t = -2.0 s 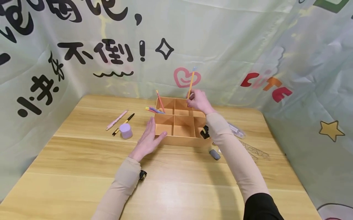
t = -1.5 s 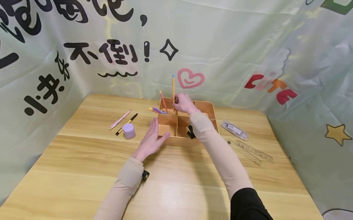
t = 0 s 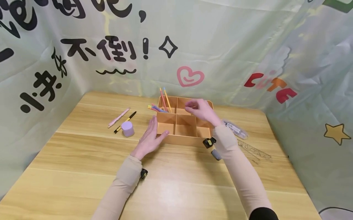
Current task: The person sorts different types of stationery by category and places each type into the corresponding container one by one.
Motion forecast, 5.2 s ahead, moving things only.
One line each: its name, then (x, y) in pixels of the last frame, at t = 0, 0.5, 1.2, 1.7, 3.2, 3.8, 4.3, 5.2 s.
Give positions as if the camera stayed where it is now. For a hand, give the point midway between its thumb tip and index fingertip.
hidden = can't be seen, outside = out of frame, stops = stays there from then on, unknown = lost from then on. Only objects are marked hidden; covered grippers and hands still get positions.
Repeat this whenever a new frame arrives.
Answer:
yellow and black pen: (125, 122) (125, 122) (125, 122) (125, 122) (127, 122) (127, 121) (125, 113) (130, 94)
right hand: (188, 107) (216, 117) (234, 132) (223, 131) stops

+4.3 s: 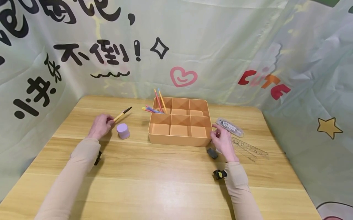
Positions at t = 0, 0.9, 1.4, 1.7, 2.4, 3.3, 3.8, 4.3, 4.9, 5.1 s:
yellow and black pen: (120, 116) (124, 96) (143, 84) (156, 85) (172, 97) (177, 107) (176, 111) stops
left hand: (115, 121) (119, 100) (138, 85) (152, 84) (170, 92) (177, 101) (176, 104) (172, 99) (116, 107) (113, 115)

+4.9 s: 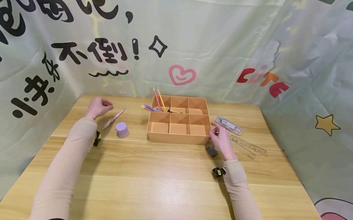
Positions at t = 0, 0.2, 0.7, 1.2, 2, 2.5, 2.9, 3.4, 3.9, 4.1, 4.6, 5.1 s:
pink pen: (114, 119) (114, 119) (114, 119) (115, 118) (115, 118) (116, 117) (114, 116) (113, 106) (118, 100) (123, 95) (142, 92) (159, 94)
left hand: (115, 106) (111, 114) (112, 120) (113, 121) (113, 123) (112, 123) (111, 121) (111, 110) (113, 100) (118, 94) (137, 89) (155, 91)

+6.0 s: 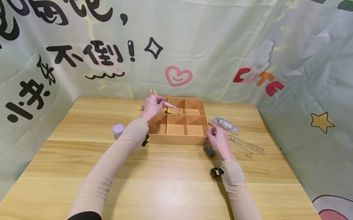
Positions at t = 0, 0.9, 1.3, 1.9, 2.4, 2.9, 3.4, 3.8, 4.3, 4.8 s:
purple cylindrical sharpener: (118, 131) (118, 131) (118, 131) (118, 131) hidden hidden hidden (120, 131) (122, 130) (130, 126)
left hand: (168, 101) (169, 103) (168, 105) (158, 110) (142, 119) (131, 123) (129, 130) (128, 130) (129, 130) (136, 125)

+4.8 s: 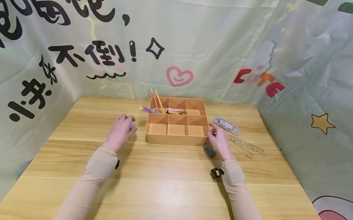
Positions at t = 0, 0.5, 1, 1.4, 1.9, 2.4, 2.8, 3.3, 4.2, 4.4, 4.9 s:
purple cylindrical sharpener: (131, 126) (140, 122) (152, 121) (158, 122) (160, 126) stops
left hand: (137, 125) (146, 121) (159, 120) (165, 122) (166, 125) (164, 128) (164, 128) (168, 125) (156, 121) unknown
right hand: (212, 127) (212, 127) (212, 127) (211, 127) (212, 127) (212, 127) (212, 127) (211, 127) (212, 127) (212, 127) (222, 123)

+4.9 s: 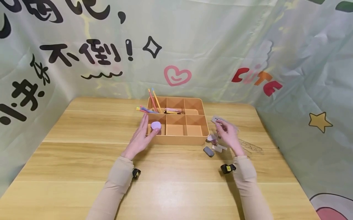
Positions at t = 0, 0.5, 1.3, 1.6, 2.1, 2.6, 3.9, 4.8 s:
clear plastic compass case: (223, 123) (223, 123) (224, 124) (224, 124) (225, 123) (227, 118) (207, 105) (198, 109)
right hand: (220, 123) (239, 123) (234, 128) (235, 128) (235, 127) (238, 121) (221, 105) (208, 107)

